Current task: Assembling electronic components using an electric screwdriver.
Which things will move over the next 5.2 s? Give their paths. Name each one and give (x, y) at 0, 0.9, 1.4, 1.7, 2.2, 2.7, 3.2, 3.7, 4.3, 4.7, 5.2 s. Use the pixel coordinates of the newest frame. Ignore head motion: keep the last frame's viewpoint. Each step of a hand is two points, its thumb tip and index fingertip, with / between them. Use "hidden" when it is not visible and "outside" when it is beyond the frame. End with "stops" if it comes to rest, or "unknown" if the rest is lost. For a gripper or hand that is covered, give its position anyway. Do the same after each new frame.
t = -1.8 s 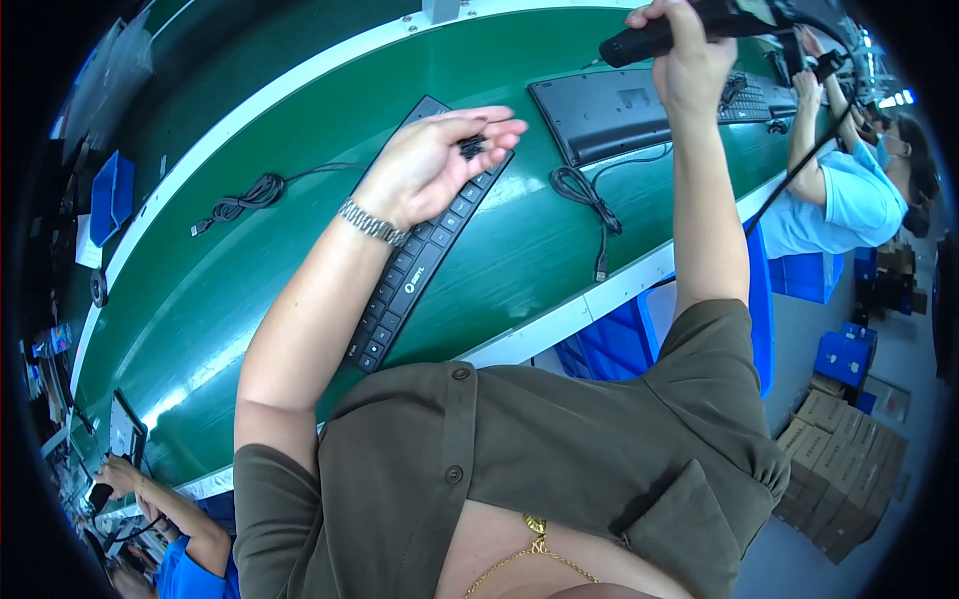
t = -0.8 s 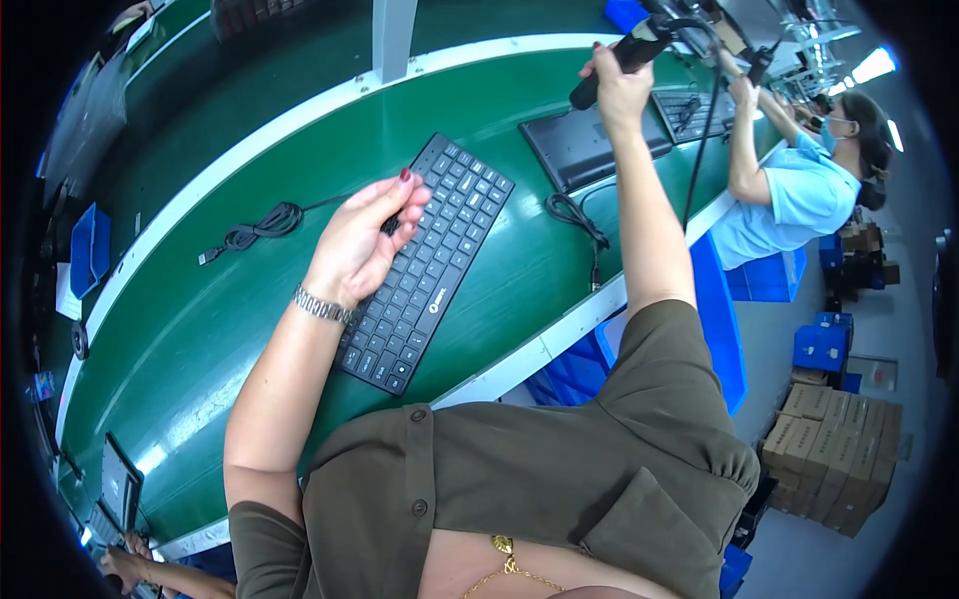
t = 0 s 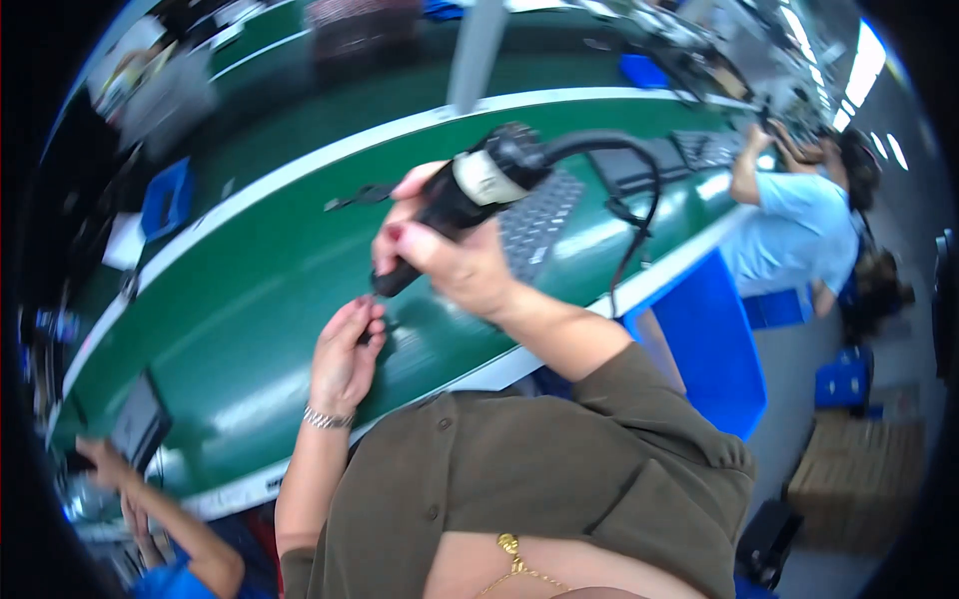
black electric screwdriver: (457, 202) (150, 369) (154, 315) (161, 322) (188, 306) (595, 191) (753, 171) (723, 156) (720, 157) (767, 174) (753, 169)
handful of small black screws: (364, 335) (273, 463) (269, 462) (265, 457) (280, 451) (525, 335) (699, 255) (715, 254) (707, 249) stops
left hand: (360, 312)/(367, 303) (255, 447)/(262, 431) (252, 445)/(258, 433) (248, 437)/(254, 429) (265, 427)/(270, 418) (509, 315)/(513, 307) (692, 235)/(694, 233) (711, 237)/(709, 232) (705, 231)/(700, 226) (701, 233)/(699, 228) (698, 236)/(701, 233)
right hand: (398, 243)/(401, 194) (149, 391)/(134, 370) (145, 345)/(139, 324) (150, 346)/(145, 327) (177, 333)/(172, 315) (560, 213)/(542, 183) (746, 179)/(739, 164) (714, 163)/(708, 148) (709, 170)/(705, 155) (760, 175)/(752, 157) (744, 172)/(734, 154)

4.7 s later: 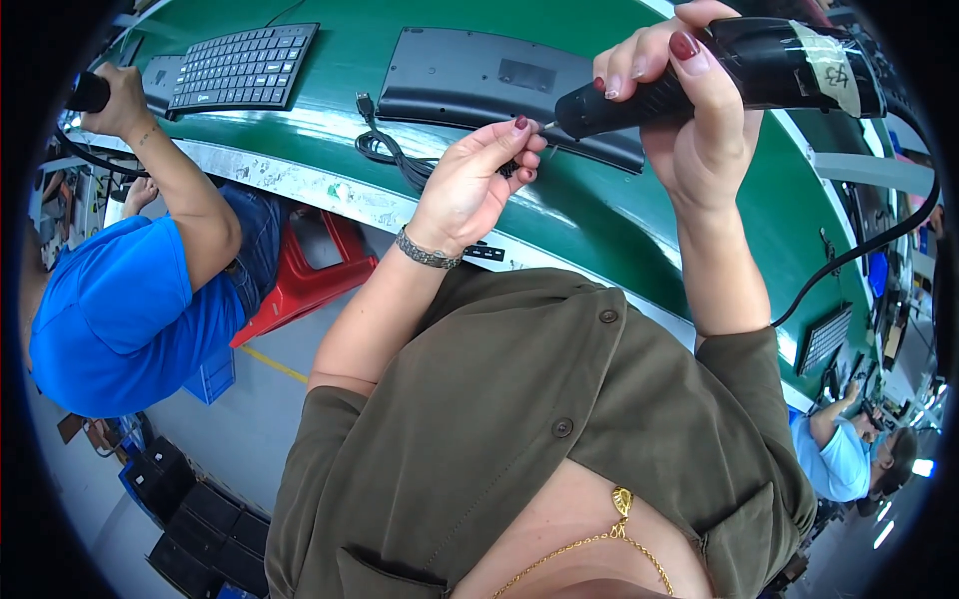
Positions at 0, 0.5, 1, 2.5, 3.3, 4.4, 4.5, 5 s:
black electric screwdriver: (719, 78) (675, 41) (592, 5) outside outside outside outside outside
handful of small black screws: (508, 168) (484, 160) (436, 157) (352, 134) (330, 119) (348, 89) (350, 85) (336, 84)
left hand: (518, 133)/(535, 130) (491, 126)/(514, 131) (450, 121)/(475, 119) (356, 96)/(382, 102) (341, 85)/(362, 81) (364, 57)/(381, 64) (369, 51)/(387, 57) (357, 52)/(368, 63)
right hand: (667, 44)/(671, 3) (607, 13)/outside (522, 1)/outside outside outside outside outside outside

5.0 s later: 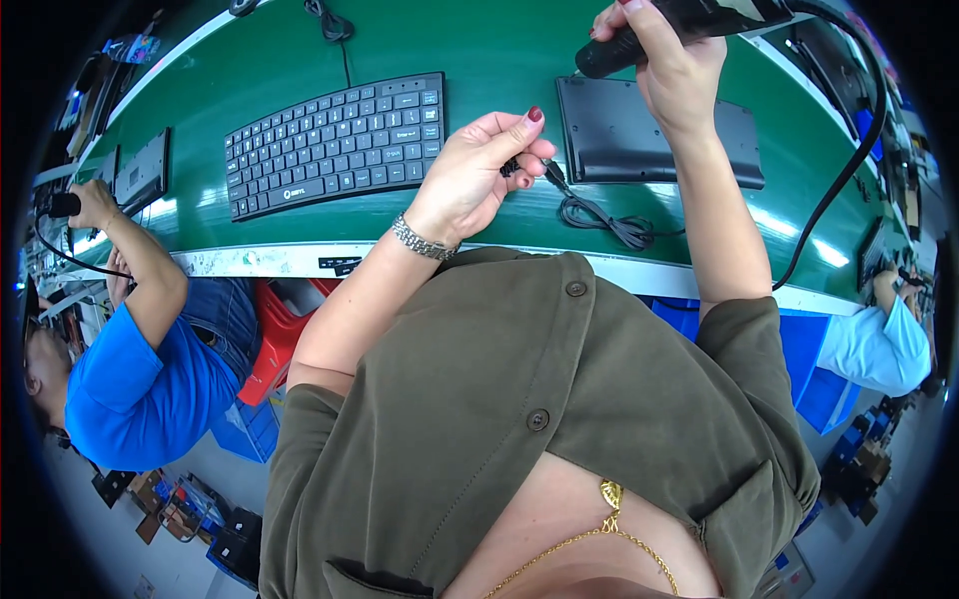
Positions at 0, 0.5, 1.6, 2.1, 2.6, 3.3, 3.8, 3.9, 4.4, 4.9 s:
black electric screwdriver: (682, 24) (679, 26) (711, 49) (716, 47) (696, 29) (711, 44) (449, 6) (234, 97) (93, 303) (86, 276)
handful of small black screws: (509, 166) (492, 165) (515, 117) (513, 118) (479, 110) (455, 103) (292, 156) (258, 180) (176, 278) (143, 295)
left hand: (528, 127)/(538, 137) (518, 129)/(530, 128) (533, 83)/(552, 87) (539, 89)/(557, 91) (503, 77)/(525, 89) (480, 65)/(505, 77) (313, 116)/(332, 117) (261, 149)/(277, 148) (165, 256)/(173, 255) (133, 282)/(139, 277)
right hand: (614, 10)/outside (617, 11)/outside (688, 12)/outside (691, 15)/outside (645, 3)/outside (664, 16)/(683, 9) (383, 11)/outside (215, 104)/(206, 55) (93, 296)/(77, 280) (87, 277)/(83, 267)

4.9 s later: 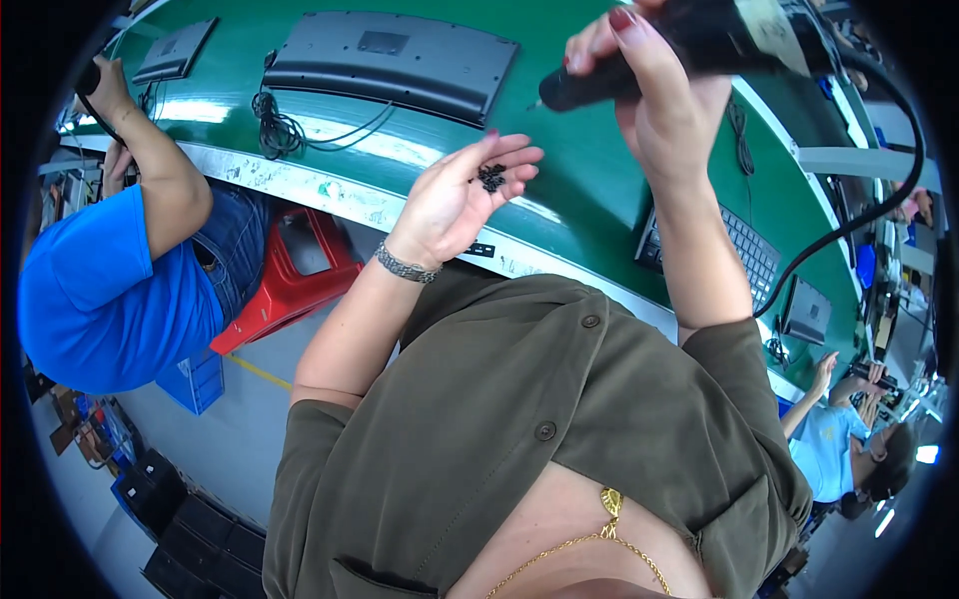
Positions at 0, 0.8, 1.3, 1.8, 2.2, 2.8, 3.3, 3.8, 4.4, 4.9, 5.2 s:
black electric screwdriver: (682, 48) outside outside outside outside outside outside outside outside (532, 5) (522, 7)
handful of small black screws: (491, 177) (402, 135) (397, 136) (384, 125) (339, 114) (294, 116) (324, 116) (330, 111) (379, 117) (391, 122) (408, 120)
left hand: (500, 138)/(519, 143) (413, 102)/(430, 103) (404, 94)/(423, 104) (390, 81)/(408, 96) (347, 83)/(366, 88) (309, 86)/(323, 88) (332, 84)/(348, 88) (338, 76)/(357, 84) (392, 88)/(417, 83) (408, 90)/(426, 89) (420, 89)/(435, 96)
right hand: (610, 24)/(621, 2) outside outside outside outside outside outside outside outside (474, 1)/outside outside

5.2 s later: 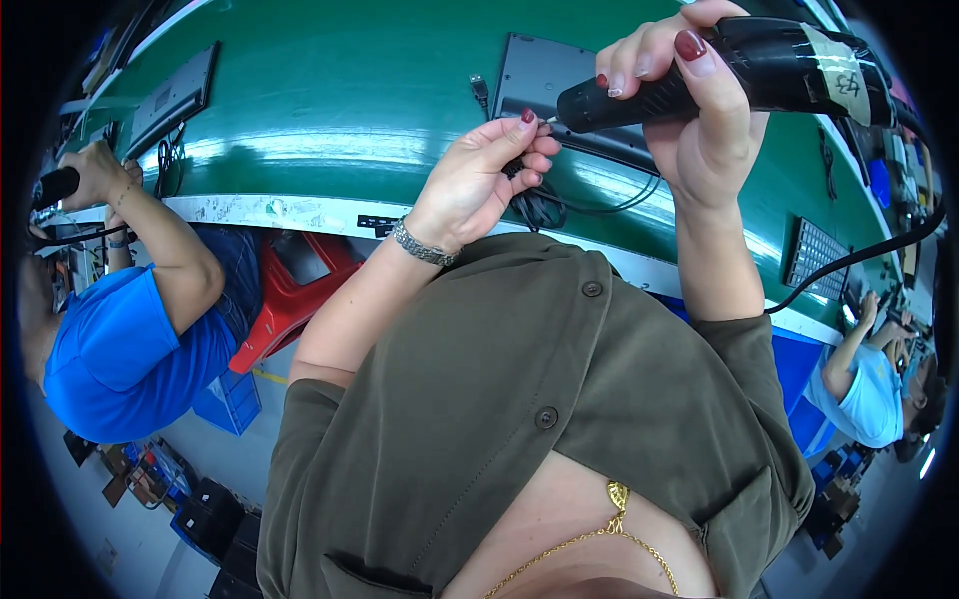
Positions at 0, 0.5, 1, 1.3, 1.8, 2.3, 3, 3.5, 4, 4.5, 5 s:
black electric screwdriver: (722, 78) (691, 37) (707, 46) (756, 97) (797, 159) (906, 302) (930, 331) (929, 328) (927, 325) (930, 328) (934, 373)
handful of small black screws: (512, 166) (515, 168) (517, 155) (565, 174) (651, 201) (805, 272) (890, 339) (894, 352) (894, 351) (890, 359) (891, 367)
left hand: (521, 127)/(539, 133) (525, 132)/(549, 133) (532, 122)/(550, 119) (584, 145)/(595, 144) (678, 181)/(680, 174) (821, 257)/(820, 259) (898, 332)/(896, 329) (902, 344)/(898, 342) (902, 344)/(898, 341) (898, 350)/(896, 344) (899, 356)/(897, 352)
right hand: (678, 49)/(690, 3) (618, 24)/outside (640, 32)/(657, 6) (704, 78)/(720, 56) (752, 138)/(769, 120) (905, 289)/(915, 269) (929, 325)/(933, 316) (927, 320)/(930, 314) (925, 317)/(927, 313) (929, 322)/(933, 317) (933, 372)/(939, 362)

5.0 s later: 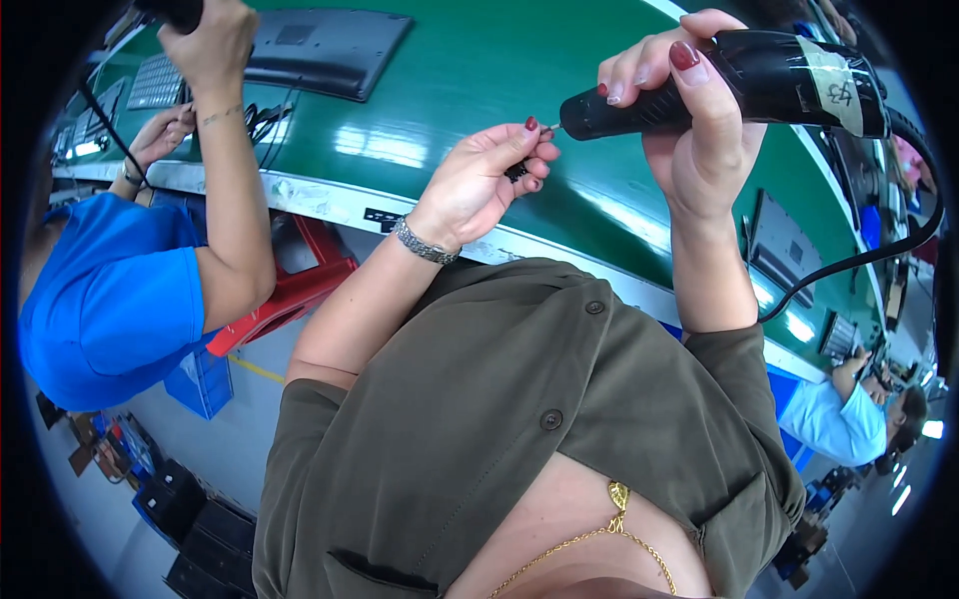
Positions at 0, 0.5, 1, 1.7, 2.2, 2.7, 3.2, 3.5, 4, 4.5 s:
black electric screwdriver: (722, 87) outside outside outside (601, 8) outside outside outside (586, 100) (769, 203)
handful of small black screws: (515, 171) (480, 174) (471, 189) (466, 174) (467, 161) (468, 161) (458, 184) (437, 173) (486, 203) (533, 234)
left hand: (527, 132)/(546, 136) (481, 141)/(503, 135) (480, 155)/(493, 144) (476, 142)/(487, 130) (465, 124)/(480, 116) (470, 131)/(494, 127) (468, 146)/(484, 153) (452, 123)/(461, 126) (482, 231)/(492, 225) (554, 203)/(567, 200)
right hand: (674, 61)/(689, 14) outside outside outside outside outside outside outside (523, 95)/(525, 58) (739, 179)/(762, 122)

